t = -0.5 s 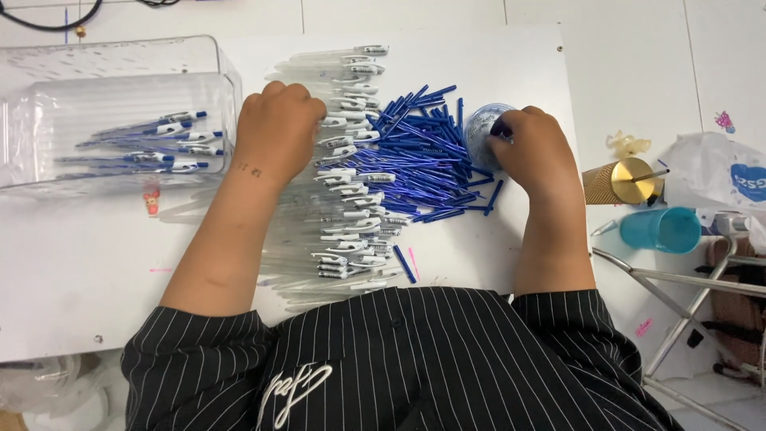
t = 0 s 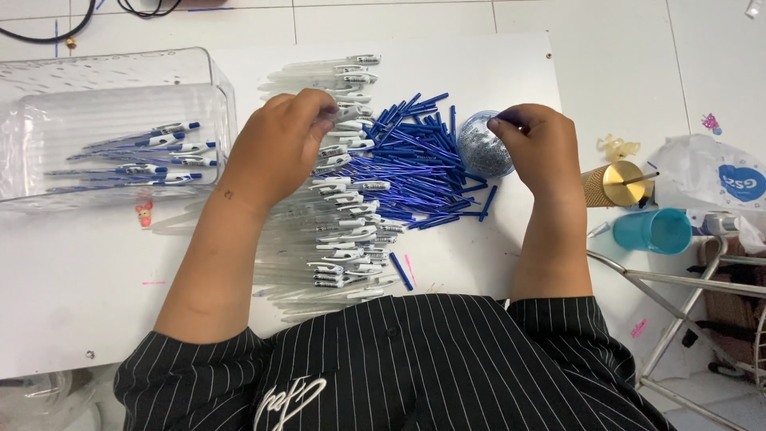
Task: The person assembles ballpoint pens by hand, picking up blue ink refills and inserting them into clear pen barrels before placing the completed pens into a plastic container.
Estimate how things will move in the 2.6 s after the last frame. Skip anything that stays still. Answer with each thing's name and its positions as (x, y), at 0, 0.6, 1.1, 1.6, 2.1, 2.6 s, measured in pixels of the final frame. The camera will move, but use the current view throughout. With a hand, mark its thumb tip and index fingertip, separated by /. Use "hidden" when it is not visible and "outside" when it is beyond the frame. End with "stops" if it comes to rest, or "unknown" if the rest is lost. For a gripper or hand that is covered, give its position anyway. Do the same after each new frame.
clear pen barrel with white clip: (328, 115) (394, 172) (399, 182) (365, 155) (369, 157) (361, 153)
small metal spring: hidden (446, 149) (420, 172) hidden hidden hidden
left hand: (327, 123)/(329, 113) (386, 186)/(400, 165) (388, 189)/(407, 173) (354, 171)/(369, 154) (358, 173)/(370, 156) (348, 166)/(364, 150)
right hand: (495, 123)/(498, 118) (458, 132)/(454, 131) (432, 155)/(426, 158) (434, 132)/(434, 118) (449, 153)/(445, 138) (463, 137)/(456, 126)

